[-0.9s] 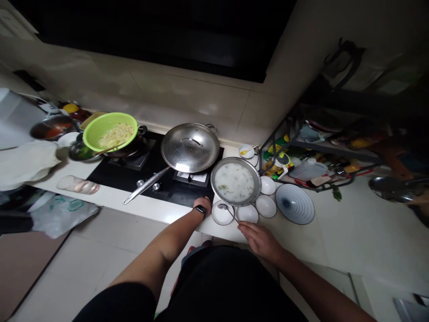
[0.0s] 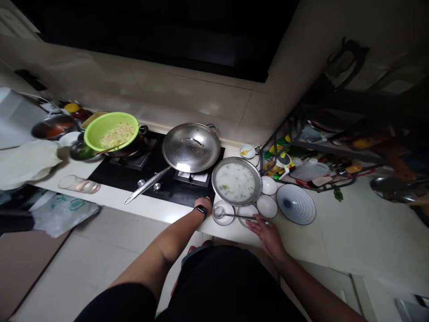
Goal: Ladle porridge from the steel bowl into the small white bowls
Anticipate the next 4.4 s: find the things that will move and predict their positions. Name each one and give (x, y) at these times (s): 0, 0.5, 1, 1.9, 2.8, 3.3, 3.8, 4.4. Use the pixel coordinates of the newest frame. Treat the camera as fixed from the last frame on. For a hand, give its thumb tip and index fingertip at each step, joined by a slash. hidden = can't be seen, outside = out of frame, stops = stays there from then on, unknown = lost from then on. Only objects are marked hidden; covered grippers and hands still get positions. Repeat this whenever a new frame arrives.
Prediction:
metal ladle: (231, 215) (252, 182) (248, 181) (233, 212) (242, 194) (247, 179) (256, 191) (265, 196)
right hand: (256, 214)/(254, 216) (269, 194)/(264, 192) (260, 203)/(250, 197) (252, 222)/(247, 220) (272, 201)/(268, 201) (259, 206)/(249, 200) (269, 210)/(260, 204) (280, 207)/(272, 203)

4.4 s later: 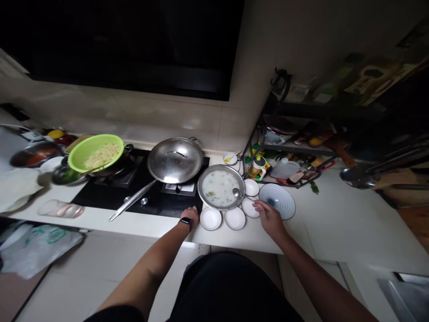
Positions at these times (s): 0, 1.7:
metal ladle: (245, 197) (264, 189)
right hand: (258, 205)/(252, 203) (282, 187)/(282, 190)

